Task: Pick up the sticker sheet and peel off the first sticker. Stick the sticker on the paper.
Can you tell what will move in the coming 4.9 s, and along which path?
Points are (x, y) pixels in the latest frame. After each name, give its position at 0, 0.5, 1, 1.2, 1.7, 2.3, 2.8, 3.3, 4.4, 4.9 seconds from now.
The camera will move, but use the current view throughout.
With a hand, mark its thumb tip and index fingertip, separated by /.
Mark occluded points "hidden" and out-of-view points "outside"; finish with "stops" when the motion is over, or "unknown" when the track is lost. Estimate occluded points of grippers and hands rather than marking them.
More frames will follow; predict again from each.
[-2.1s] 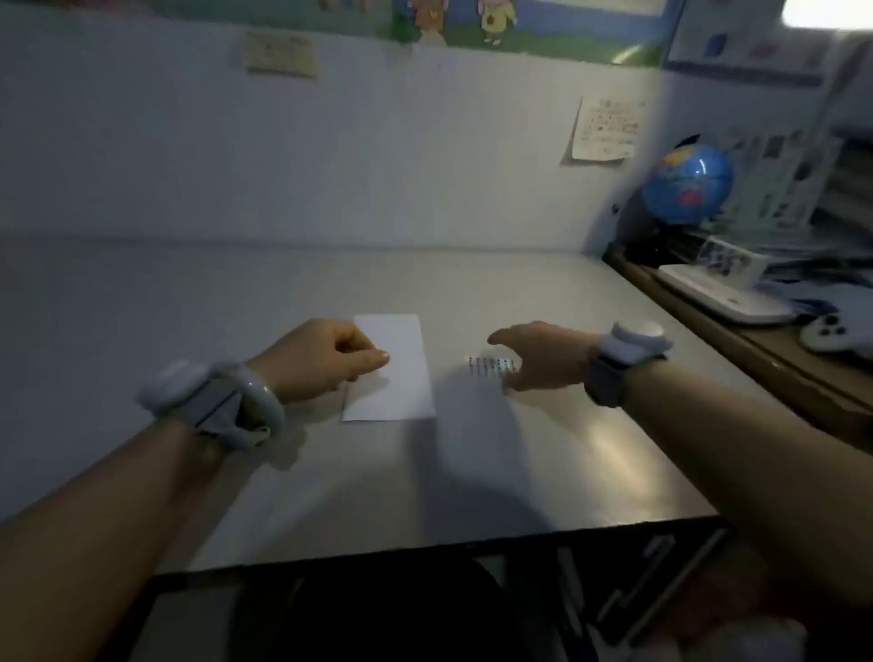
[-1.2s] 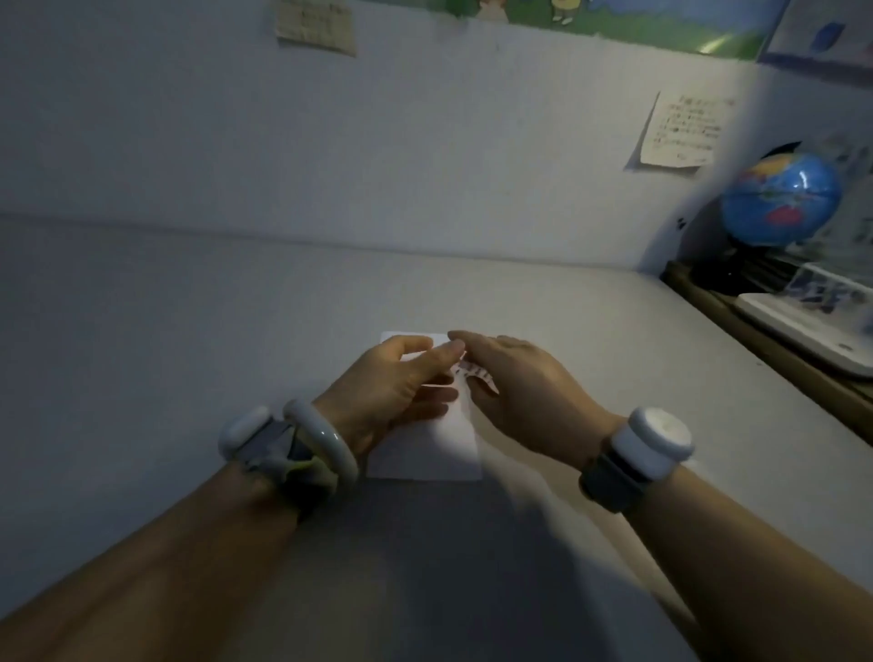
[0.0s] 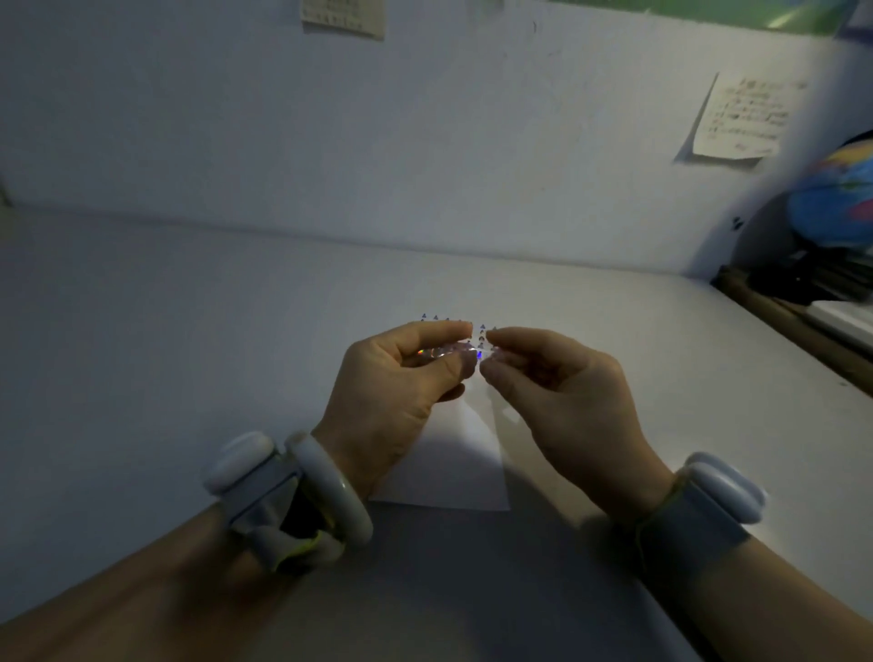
holographic sticker sheet: (457, 338) (442, 334) (442, 349) (444, 349) (439, 347) (444, 360) (420, 359) (422, 361) (421, 361) (426, 350)
tiny dark sticker: hidden hidden hidden hidden (476, 365) (478, 376) (494, 451) (481, 469) hidden (482, 469)
left hand: (475, 353)/(478, 322) (471, 361)/(481, 329) (471, 365)/(473, 338) (470, 363)/(472, 335) (464, 357)/(467, 331) (467, 361)/(467, 345) (460, 416)/(444, 347) (459, 425)/(444, 343) (459, 429)/(445, 346) (458, 381)/(448, 331)
right hand: (483, 363)/(482, 328) (478, 362)/(474, 346) (479, 367)/(471, 362) (481, 368)/(470, 362) (478, 371)/(475, 354) (483, 369)/(482, 379) (497, 449)/(500, 457) (481, 462)/(482, 473) (468, 453)/(500, 455) (486, 393)/(492, 402)

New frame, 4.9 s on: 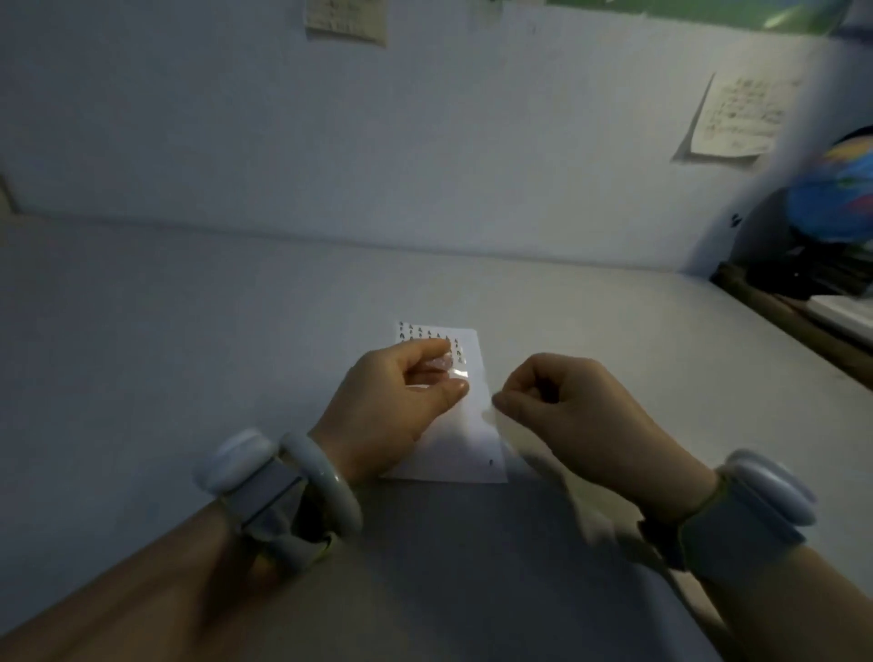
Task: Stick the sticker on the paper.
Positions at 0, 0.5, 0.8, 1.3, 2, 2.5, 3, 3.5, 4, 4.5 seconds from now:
holographic sticker sheet: (434, 348) (458, 350) (457, 350) (461, 357) (472, 373) (423, 345) (423, 366) stops
tiny dark sticker: hidden hidden hidden hidden (485, 382) (490, 395) (480, 449) (475, 464) (476, 465) hidden
left hand: (466, 377)/(455, 330) (477, 371)/(486, 353) (483, 378)/(492, 361) (487, 383)/(493, 365) (467, 366)/(482, 360) (459, 385)/(449, 330) (459, 432)/(448, 351) (459, 433)/(449, 357) (460, 435)/(445, 347) (461, 435)/(444, 347)
right hand: (493, 389)/(500, 398) (485, 374)/(480, 361) (484, 376)/(479, 369) (484, 382)/(481, 380) (487, 380)/(488, 388) (494, 388)/(490, 397) (484, 441)/(480, 449) (474, 449)/(473, 462) (478, 450)/(479, 462) (466, 446)/(482, 451)

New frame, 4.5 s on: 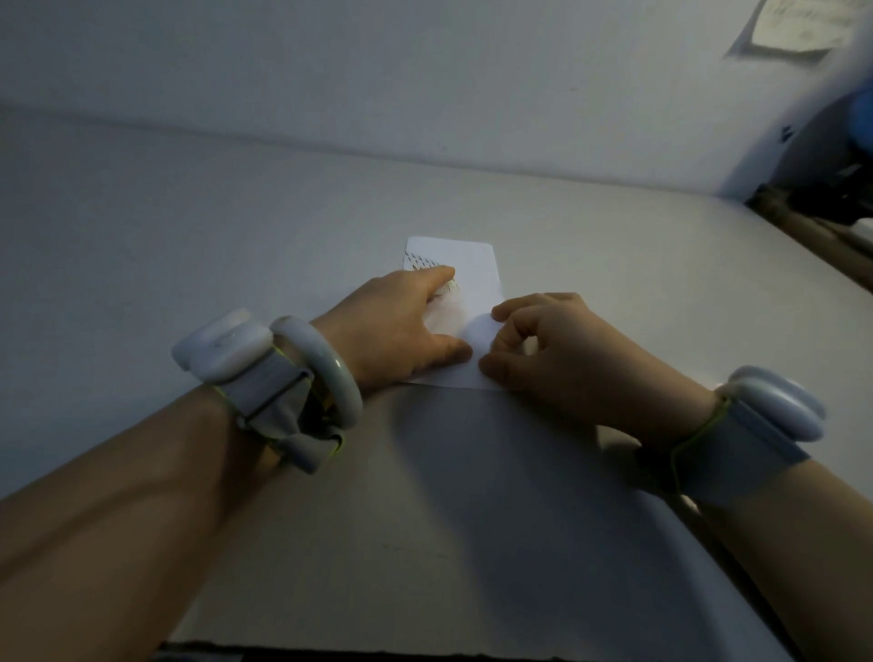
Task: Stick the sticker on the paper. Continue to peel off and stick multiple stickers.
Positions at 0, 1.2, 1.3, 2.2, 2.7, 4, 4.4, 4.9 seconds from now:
holographic sticker sheet: (430, 270) (451, 255) (458, 256) (480, 268) (471, 277) (446, 275) stops
tiny dark sticker: hidden hidden hidden hidden (505, 279) (482, 362) stops
left hand: (474, 344)/(458, 254) (465, 261)/(470, 233) (468, 262)/(476, 238) (506, 282)/(517, 240) (504, 271)/(516, 252) (473, 336)/(470, 257) stops
right hand: (480, 356)/(495, 362) (504, 288)/(505, 273) (495, 284)/(489, 259) (503, 271)/(492, 271) (503, 275)/(502, 278) (483, 353)/(486, 365) (475, 350)/(486, 367) (464, 353)/(477, 359)

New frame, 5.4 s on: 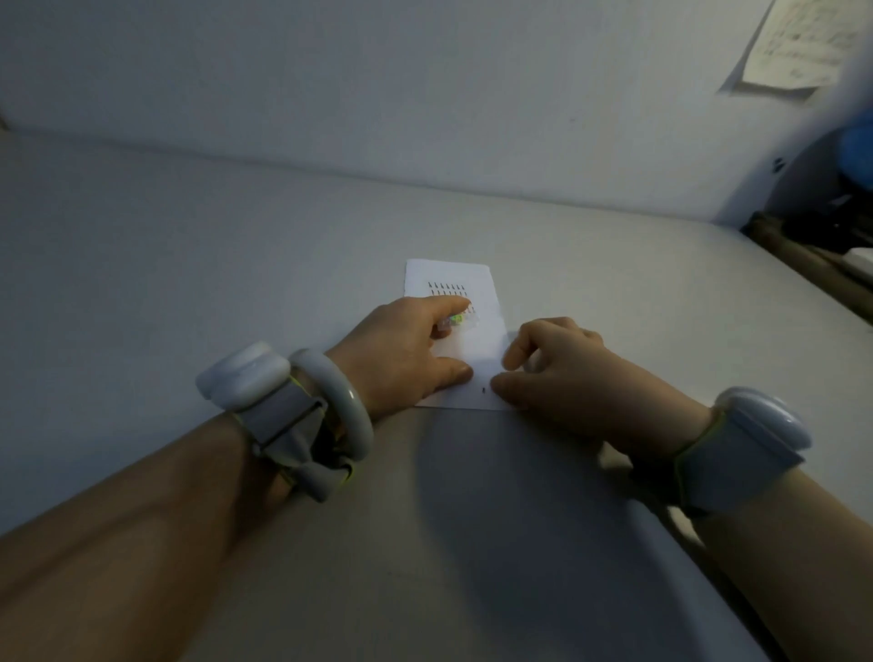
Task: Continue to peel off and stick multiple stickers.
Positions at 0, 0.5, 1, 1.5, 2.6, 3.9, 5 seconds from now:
holographic sticker sheet: (450, 300) (450, 300) (453, 292) (489, 291) (493, 318) (448, 302) (450, 314)
tiny dark sticker: hidden hidden hidden hidden (508, 312) (479, 389) hidden
left hand: (477, 365)/(474, 288) (477, 365)/(474, 288) (486, 333)/(475, 278) (494, 307)/(515, 283) (492, 304)/(520, 300) (471, 382)/(476, 293) (471, 384)/(481, 309)
right hand: (491, 376)/(503, 366) (504, 379)/(521, 356) (519, 355)/(528, 331) (502, 306)/(493, 295) (506, 312)/(510, 323) (480, 386)/(484, 395) (470, 377)/(482, 350)

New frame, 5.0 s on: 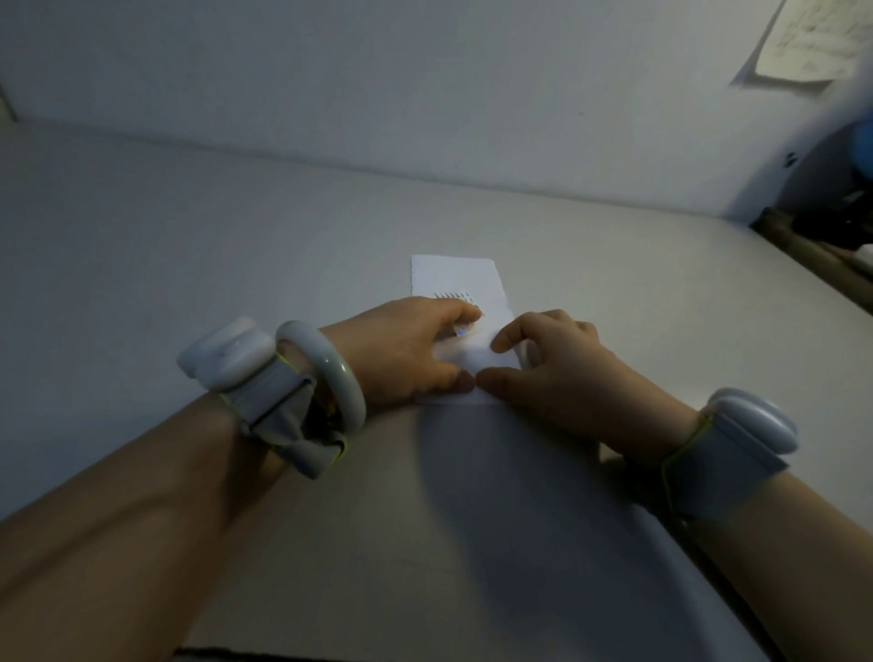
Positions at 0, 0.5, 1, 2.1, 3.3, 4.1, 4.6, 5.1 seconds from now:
holographic sticker sheet: (457, 307) (458, 305) (459, 291) (484, 295) (490, 304) (464, 287) (457, 297) (457, 299)
tiny dark sticker: hidden hidden hidden hidden (506, 313) (496, 348) (479, 385) (477, 386)
left hand: (477, 376)/(487, 302) (479, 376)/(486, 302) (497, 361)/(489, 288) (514, 303)/(536, 271) (501, 303)/(525, 290) (480, 332)/(481, 276) (472, 365)/(481, 293) (465, 365)/(478, 300)
right hand: (476, 369)/(488, 343) (475, 365)/(496, 321) (514, 361)/(527, 308) (501, 308)/(498, 303) (504, 310)/(505, 318) (497, 337)/(493, 344) (478, 373)/(476, 381) (480, 376)/(476, 385)

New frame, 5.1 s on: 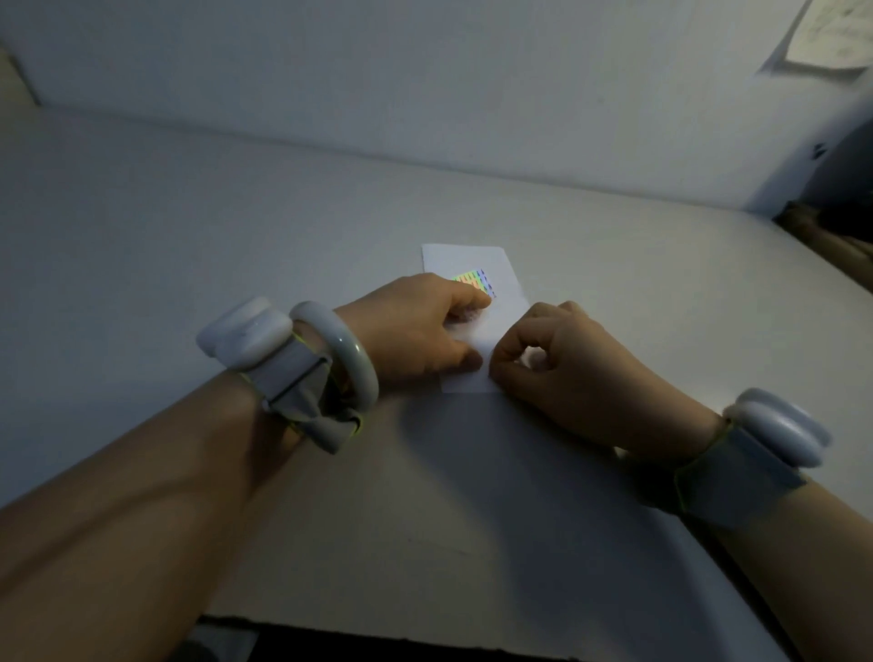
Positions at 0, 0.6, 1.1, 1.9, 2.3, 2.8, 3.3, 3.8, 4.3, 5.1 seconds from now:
holographic sticker sheet: (472, 287) (474, 286) (474, 285) (490, 277) (513, 277) (504, 285) (507, 295) (508, 257) (482, 289) (481, 294)
tiny dark sticker: hidden hidden hidden hidden hidden hidden (514, 305) (521, 299) (487, 364) (475, 376)
left hand: (479, 353)/(493, 289) (480, 354)/(495, 287) (480, 353)/(495, 286) (509, 308)/(507, 277) (515, 301)/(529, 260) (512, 305)/(538, 258) (505, 295)/(537, 273) (490, 282)/(520, 282) (475, 354)/(505, 302) (469, 351)/(500, 306)
right hand: (494, 364)/(490, 373) (491, 358)/(514, 358) (491, 353)/(513, 355) (522, 311)/(527, 322) (519, 293)/(513, 287) (513, 300)/(504, 298) (513, 304)/(510, 309) (523, 292)/(521, 303) (486, 355)/(488, 367) (479, 366)/(475, 374)

